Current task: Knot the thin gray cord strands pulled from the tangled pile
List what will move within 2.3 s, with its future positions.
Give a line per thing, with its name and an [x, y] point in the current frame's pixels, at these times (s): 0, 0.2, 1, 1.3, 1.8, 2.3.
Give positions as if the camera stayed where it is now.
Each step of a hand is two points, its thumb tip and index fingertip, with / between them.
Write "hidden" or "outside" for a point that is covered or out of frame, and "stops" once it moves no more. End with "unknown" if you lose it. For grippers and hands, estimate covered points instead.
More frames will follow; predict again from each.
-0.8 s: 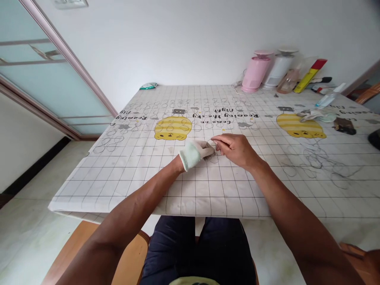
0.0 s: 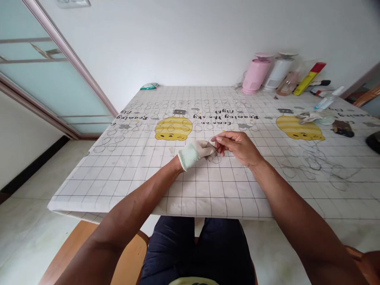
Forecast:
thin gray cord strands: [213, 146] [213, 146] [213, 146] [218, 140] [215, 140] [216, 143]
left hand: [217, 150]/[212, 157] [217, 150]/[212, 157] [216, 136]/[215, 150] [214, 141]/[212, 144] [210, 139]/[213, 143] [216, 146]/[217, 146]
right hand: [217, 138]/[213, 142] [218, 138]/[214, 141] [221, 132]/[221, 138] [226, 131]/[225, 136] [222, 133]/[222, 139] [216, 137]/[215, 140]

